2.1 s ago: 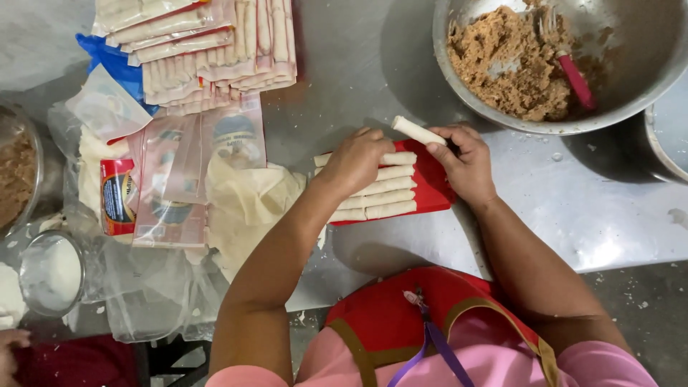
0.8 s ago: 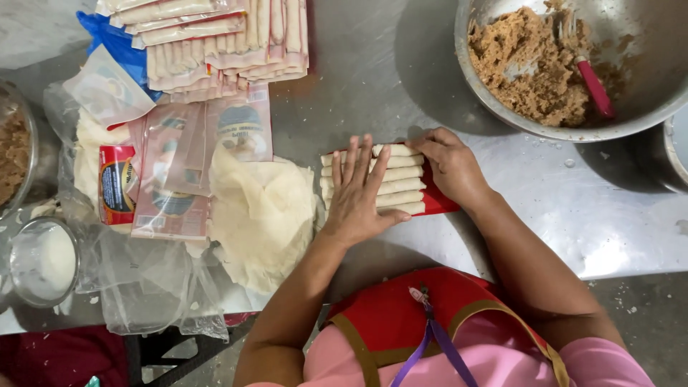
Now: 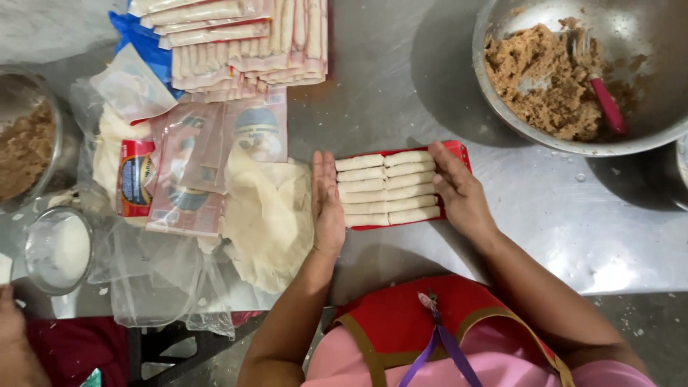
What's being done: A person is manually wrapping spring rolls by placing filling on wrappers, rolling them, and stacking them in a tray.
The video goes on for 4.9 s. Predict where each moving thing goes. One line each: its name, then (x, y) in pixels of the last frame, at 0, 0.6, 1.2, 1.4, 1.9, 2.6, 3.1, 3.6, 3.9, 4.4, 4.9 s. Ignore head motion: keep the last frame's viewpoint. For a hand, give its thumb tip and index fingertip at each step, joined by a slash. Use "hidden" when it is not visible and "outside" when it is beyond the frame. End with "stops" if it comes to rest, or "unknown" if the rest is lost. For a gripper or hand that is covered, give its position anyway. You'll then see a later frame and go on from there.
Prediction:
red plastic tray: (430, 177) (430, 177) (430, 177) (430, 177) (430, 177) (430, 177) (430, 177) (473, 183) (470, 215) (465, 238) (464, 208)
batch of spring rolls: (387, 189) (394, 206) (394, 206) (394, 206) (394, 206) (394, 206) (394, 206) (388, 195) (425, 201) (433, 206) (433, 181)
printed plastic bag: (257, 127) (259, 121) (390, 178) (416, 139) (434, 144) (412, 141) (386, 158) (365, 98) (367, 107) (391, 130) (373, 128)
thin spring roll wrapper: (253, 185) (253, 185) (349, 224) (366, 226) (362, 229) (228, 207) stops
left hand: (329, 186)/(315, 155) (280, 137)/(268, 128) (352, 159)/(366, 153) (356, 181)/(370, 159) (344, 230)/(346, 198) (366, 168)/(360, 171) (353, 160)/(346, 165) (359, 138)/(360, 134) (359, 159)/(365, 162) (380, 198)/(401, 177) (396, 183)/(412, 149)
right hand: (435, 178)/(434, 144) (418, 203)/(422, 171) (396, 171)/(409, 135) (435, 127)/(442, 118) (453, 129)/(459, 126) (437, 155)/(487, 101) (397, 167)/(401, 156) (413, 252)/(392, 175) (439, 248)/(433, 179) (446, 252)/(452, 193) (440, 227)/(458, 168)

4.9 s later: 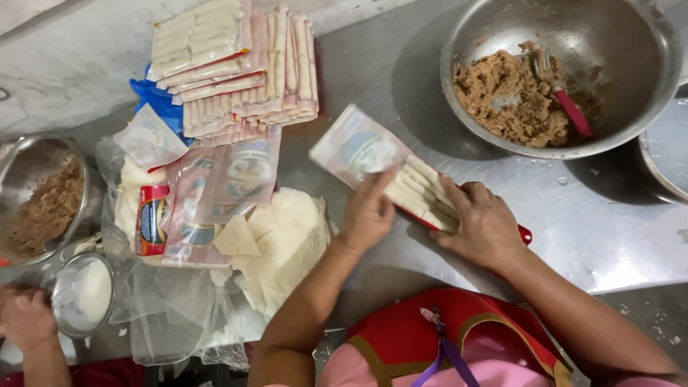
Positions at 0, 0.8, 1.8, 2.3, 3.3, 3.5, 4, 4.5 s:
red plastic tray: (446, 215) (411, 217) (415, 206) (415, 220) (451, 117) (430, 167) (389, 148) (381, 58)
batch of spring rolls: (425, 197) (391, 187) (381, 151) (382, 169) (329, 174) (231, 96) (189, 23) (182, 50)
printed plastic bag: (360, 153) (363, 158) (367, 144) (376, 167) (328, 175) (230, 95) (193, 23) (187, 49)
left hand: (389, 201)/(399, 168) (379, 192)/(376, 175) (369, 191)/(373, 182) (352, 191)/(356, 171) (331, 185)/(314, 166) (204, 112)/(216, 86) (208, 14)/(190, 0) (299, 216)/(285, 203)
right hand: (436, 239)/(446, 182) (409, 228)/(435, 152) (406, 215)/(407, 221) (411, 226)/(414, 241) (561, 110)/(567, 93) (495, 156)/(502, 150) (444, 150)/(436, 152) (419, 175)/(423, 151)

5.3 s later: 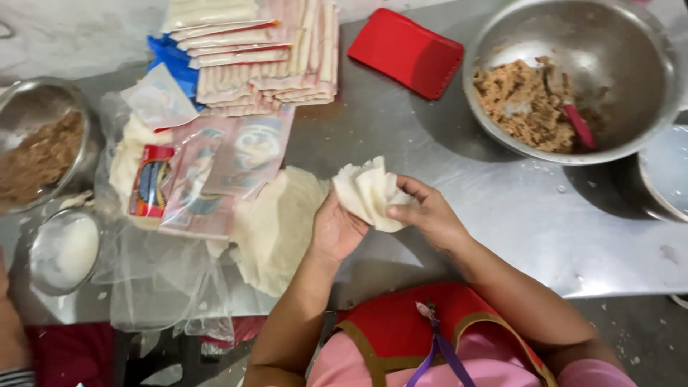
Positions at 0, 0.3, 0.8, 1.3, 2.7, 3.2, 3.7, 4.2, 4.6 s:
thin spring roll wrapper: (371, 193) (391, 197) (398, 193) (415, 185) stops
red-handled fork: (571, 110) (571, 110) (571, 110) (571, 110) (560, 136) (484, 210) (446, 210) (461, 192) (441, 213)
portion of brown filling: hidden hidden hidden hidden (498, 131) (410, 212) stops
left hand: (335, 183)/(362, 173) (358, 189)/(360, 184) (381, 185)/(389, 172) (385, 220)/(390, 202) (416, 207)/(405, 155) (402, 230)/(388, 172) (402, 229)/(388, 173) (403, 227)/(392, 177) (407, 236)/(406, 235)
right hand: (389, 208)/(388, 178) (414, 210)/(420, 198) (423, 173)/(428, 163) (450, 224)/(449, 217) (585, 146)/(568, 138) (493, 214)/(478, 208) (468, 216)/(453, 209) (486, 218)/(469, 200) (470, 222)/(450, 218)

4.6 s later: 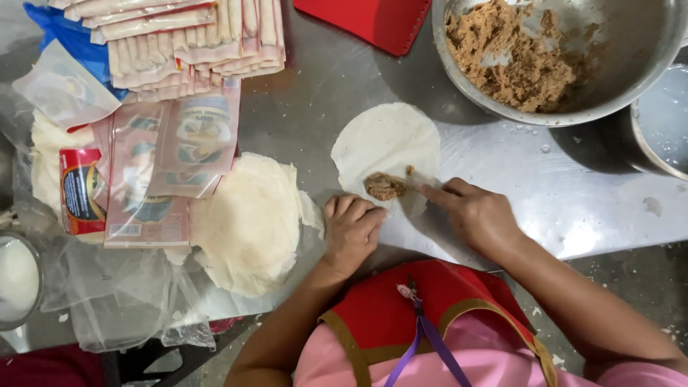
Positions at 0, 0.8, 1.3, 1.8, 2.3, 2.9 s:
thin spring roll wrapper: (386, 159) (388, 164) (388, 158) (388, 158) (401, 163) (400, 164)
red-handled fork: (419, 189) (554, 57) stops
portion of brown filling: (383, 186) (391, 203) hidden hidden hidden hidden
left hand: (384, 216)/(384, 214) (389, 229)/(388, 231) (395, 183)/(394, 176) (403, 203)/(414, 186) (413, 192)/(419, 186) (393, 199)/(400, 197)
right hand: (451, 197)/(429, 194) (442, 183)/(427, 170) (426, 199)/(417, 184) (419, 186)/(424, 179) (436, 200)/(443, 194) (413, 204)/(414, 190)

